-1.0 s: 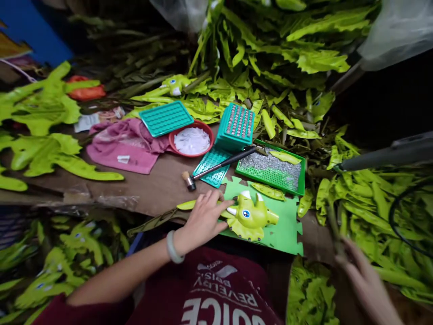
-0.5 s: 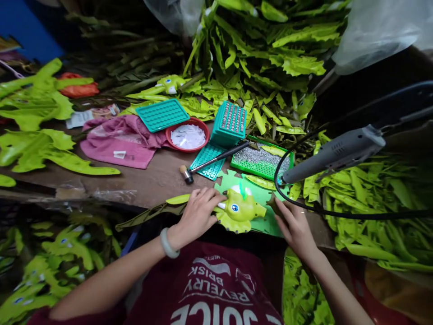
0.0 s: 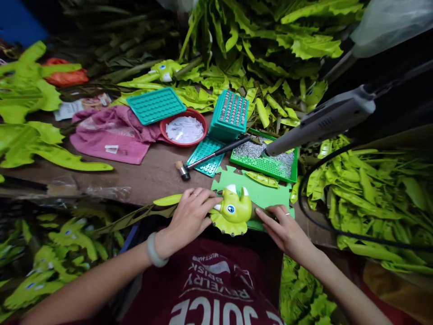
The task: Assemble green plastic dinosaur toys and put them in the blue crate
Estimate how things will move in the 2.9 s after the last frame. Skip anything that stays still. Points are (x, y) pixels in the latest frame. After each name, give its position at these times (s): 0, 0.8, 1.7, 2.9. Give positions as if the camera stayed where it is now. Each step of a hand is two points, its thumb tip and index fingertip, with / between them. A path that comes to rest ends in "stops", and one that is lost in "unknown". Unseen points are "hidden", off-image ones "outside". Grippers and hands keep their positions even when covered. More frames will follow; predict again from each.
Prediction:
green dinosaur head toy: (231, 211) (211, 218) (201, 209) (203, 192)
olive plastic handle stick: (264, 218) (281, 250) (270, 230) (269, 205)
left hand: (204, 212)/(221, 202) (192, 217)/(200, 210) (190, 193)/(189, 197) (210, 220)/(223, 202)
right hand: (266, 224)/(255, 210) (292, 140)/(286, 142) (232, 229)/(222, 213) (234, 214)/(224, 203)

